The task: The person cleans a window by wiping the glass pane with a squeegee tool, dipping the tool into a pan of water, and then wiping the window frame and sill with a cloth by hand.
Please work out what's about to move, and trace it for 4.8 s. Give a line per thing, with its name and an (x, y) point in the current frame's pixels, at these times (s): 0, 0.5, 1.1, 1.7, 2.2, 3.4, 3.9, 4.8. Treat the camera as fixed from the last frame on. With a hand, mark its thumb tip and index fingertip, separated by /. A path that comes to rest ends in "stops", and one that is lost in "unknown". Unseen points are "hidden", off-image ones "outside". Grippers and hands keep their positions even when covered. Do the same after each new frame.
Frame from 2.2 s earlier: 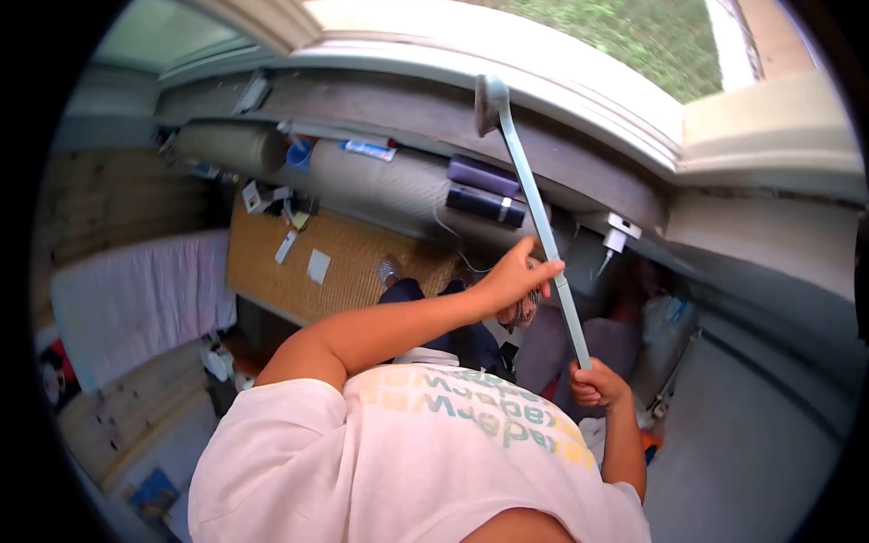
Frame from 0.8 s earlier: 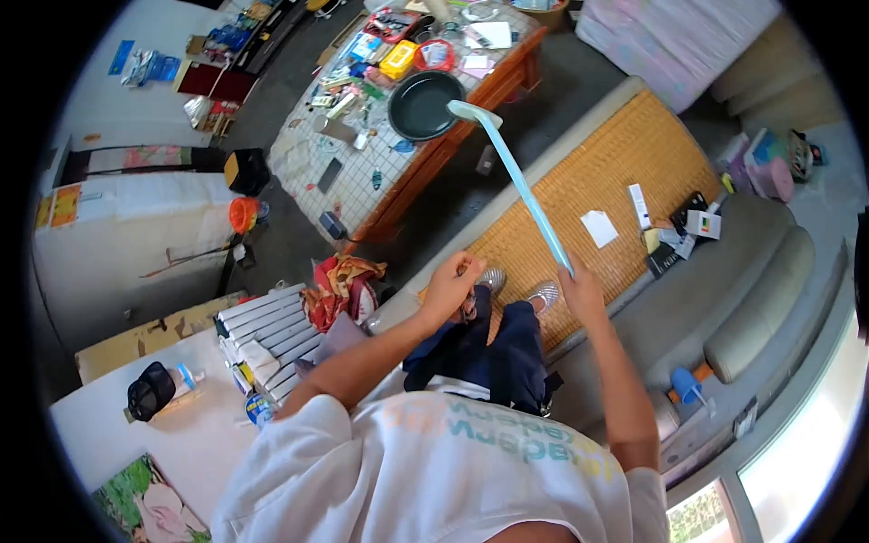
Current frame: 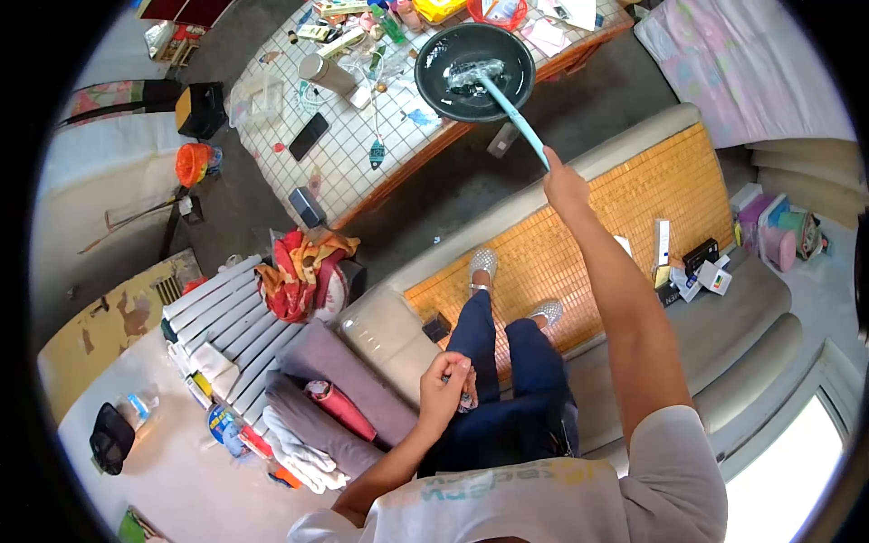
light blue long-handled squeegee: (511, 111) (502, 125) (521, 160) (511, 116) (494, 126) (502, 113) (495, 103) (501, 134)
pink cloth with dark trim: (466, 391) (467, 395) (478, 382) (463, 359) (480, 351) (476, 377) (464, 374) (489, 409)
left hand: (466, 361)/(467, 364) (471, 363)/(471, 367) (475, 347)/(476, 352) (460, 324)/(462, 327) (457, 323)/(462, 316) (467, 362)/(472, 347) (454, 362)/(459, 346) (473, 393)/(482, 373)
right hand: (545, 178)/(545, 154) (552, 189)/(548, 161) (581, 232)/(577, 201) (552, 149)/(547, 155) (525, 164)/(514, 167) (528, 185)/(538, 164) (509, 166)/(520, 162) (527, 234)/(538, 235)

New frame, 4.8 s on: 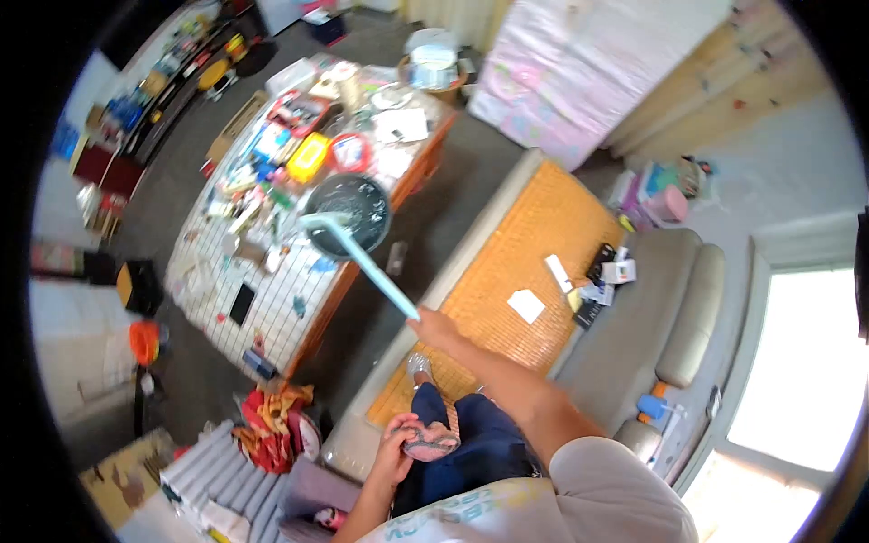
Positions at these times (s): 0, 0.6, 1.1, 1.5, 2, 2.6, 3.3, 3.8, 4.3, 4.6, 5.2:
light blue long-handled squeegee: (367, 263) (723, 393) hidden hidden hidden (758, 507) hidden (722, 499) (763, 510) (717, 489) (689, 486)
pink cloth with dark trim: (430, 441) (546, 465) (649, 511) (690, 506) (730, 466) (731, 416) (730, 432) (733, 436) (753, 494) (706, 484) (681, 486)
left hand: (412, 433)/(413, 419) (558, 447)/(558, 443) (663, 502)/(668, 495) (707, 493)/(712, 487) (740, 458)/(741, 456) (739, 409)/(738, 410) (739, 426)/(738, 427) (741, 432)/(739, 433) (763, 510)/(770, 495) (715, 494)/(716, 487) (689, 495)/(687, 489)
right hand: (409, 320)/(419, 318) (658, 487)/(664, 486) outside unknown

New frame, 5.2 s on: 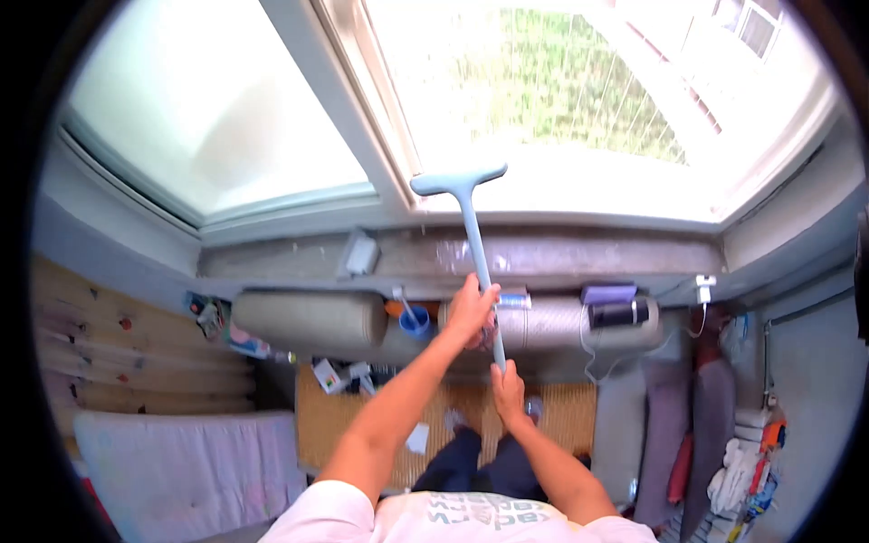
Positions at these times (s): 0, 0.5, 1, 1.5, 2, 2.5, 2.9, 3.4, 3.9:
light blue long-handled squeegee: (482, 269) hidden (510, 174) (552, 178) (479, 110) outside outside (561, 268) hidden
pink cloth with dark trim: (483, 333) outside (514, 261) (550, 277) (487, 202) (649, 103) (655, 28) (564, 333) (839, 147)
right hand: (495, 366)/(502, 370) (515, 40)/(524, 69) (509, 307)/(512, 308) (549, 324)/(554, 320) (517, 279)/(522, 278) (607, 218)/(605, 221) (654, 106)/(649, 125) (570, 372)/(569, 373) unknown

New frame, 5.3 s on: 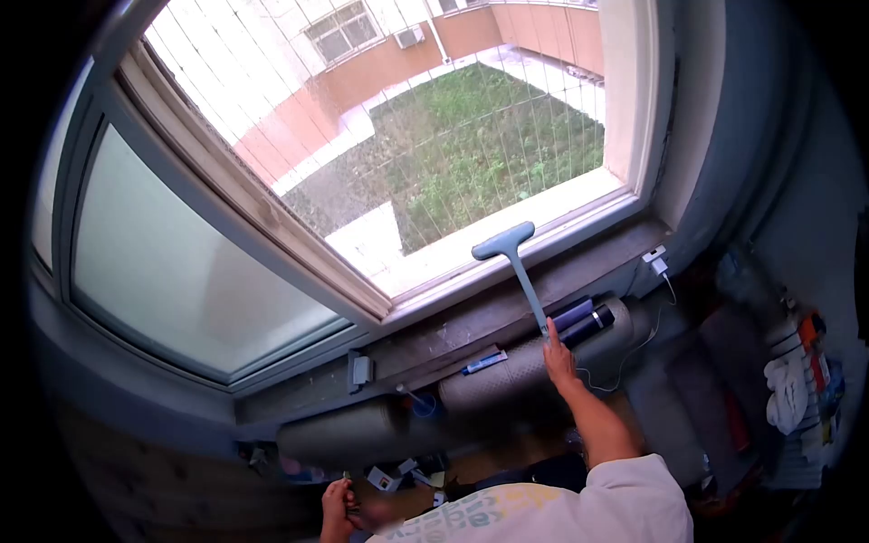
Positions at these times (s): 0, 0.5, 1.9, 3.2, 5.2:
light blue long-handled squeegee: (536, 305) outside (619, 52) outside outside
pink cloth with dark trim: (367, 514) (391, 491) (465, 480) hidden hidden
left hand: (344, 481)/(347, 484) (362, 470)/(365, 476) (432, 453)/(436, 463) (434, 446)/(435, 455) (443, 441)/(446, 441)
right hand: (545, 346)/(550, 319) (556, 24)/outside (629, 87)/(634, 65) (650, 10)/(652, 4) (676, 0)/(673, 4)

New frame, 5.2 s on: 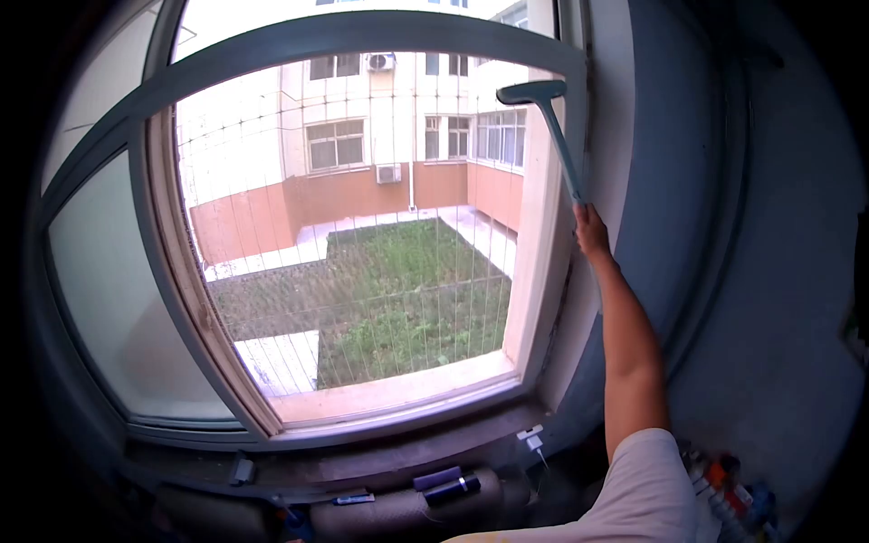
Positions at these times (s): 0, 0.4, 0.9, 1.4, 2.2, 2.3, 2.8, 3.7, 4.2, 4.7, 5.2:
light blue long-handled squeegee: (573, 183) (530, 301) (516, 400) (498, 450) (365, 505) (359, 503) (282, 383) (224, 312) (309, 405) (262, 279) (305, 389)
left hand: (297, 542)/outside outside outside outside outside outside outside outside outside outside outside
right hand: (575, 207)/(576, 209) (526, 317)/(525, 323) (513, 413)/(515, 413) (495, 455)/(495, 464) (366, 516)/(378, 520) (366, 519)/(379, 522) (284, 405)/(297, 412) (227, 335)/(241, 342) (327, 419)/(338, 414) (272, 304)/(289, 311) (314, 406)/(325, 401)

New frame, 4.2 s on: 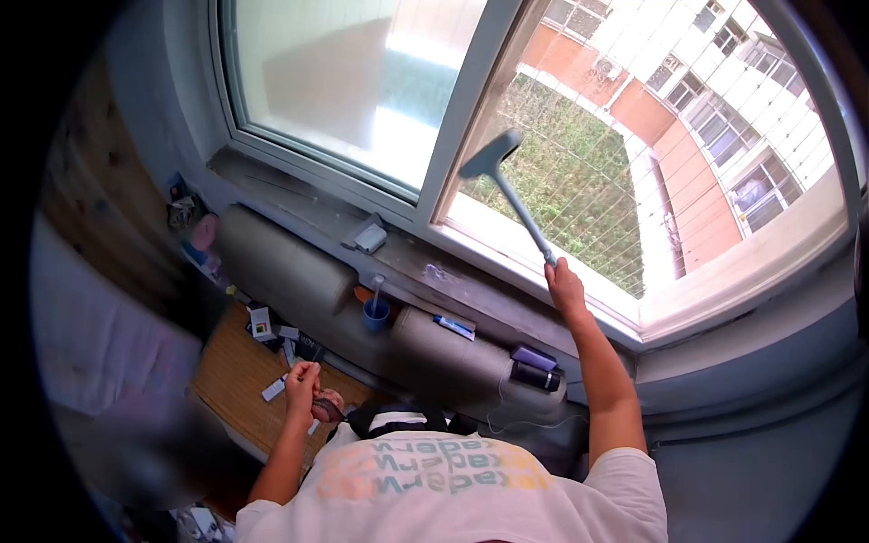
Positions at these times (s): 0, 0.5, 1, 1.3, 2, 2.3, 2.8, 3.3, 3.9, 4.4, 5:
light blue long-handled squeegee: (538, 239) (631, 123) (538, 220) (513, 254) (543, 273) (559, 260) (489, 309) (483, 333) (498, 329) (498, 368) (491, 388)
pink cloth with dark trim: (326, 406) (334, 402) (347, 437) (359, 451) (356, 437) (350, 410) (347, 396) (367, 384) (381, 352) (361, 366) (366, 356)
left hand: (316, 365)/(317, 369) (319, 363)/(320, 366) (326, 405)/(328, 408) (336, 422)/(338, 426) (335, 404)/(336, 406) (337, 365)/(340, 364) (393, 331)/(369, 311) (389, 327)/(378, 321) (393, 296)/(401, 297) (385, 322)/(381, 321) (387, 316)/(389, 322)
right hand: (549, 265)/(559, 267) (626, 151)/(627, 167) (536, 241)/(546, 243) (517, 273)/(529, 273) (558, 286)/(572, 285) (595, 289)/(604, 278) (558, 330)/(566, 320) (541, 355)/(550, 349) (555, 356)/(562, 351) (524, 393)/(537, 385) (510, 418)/(524, 412)

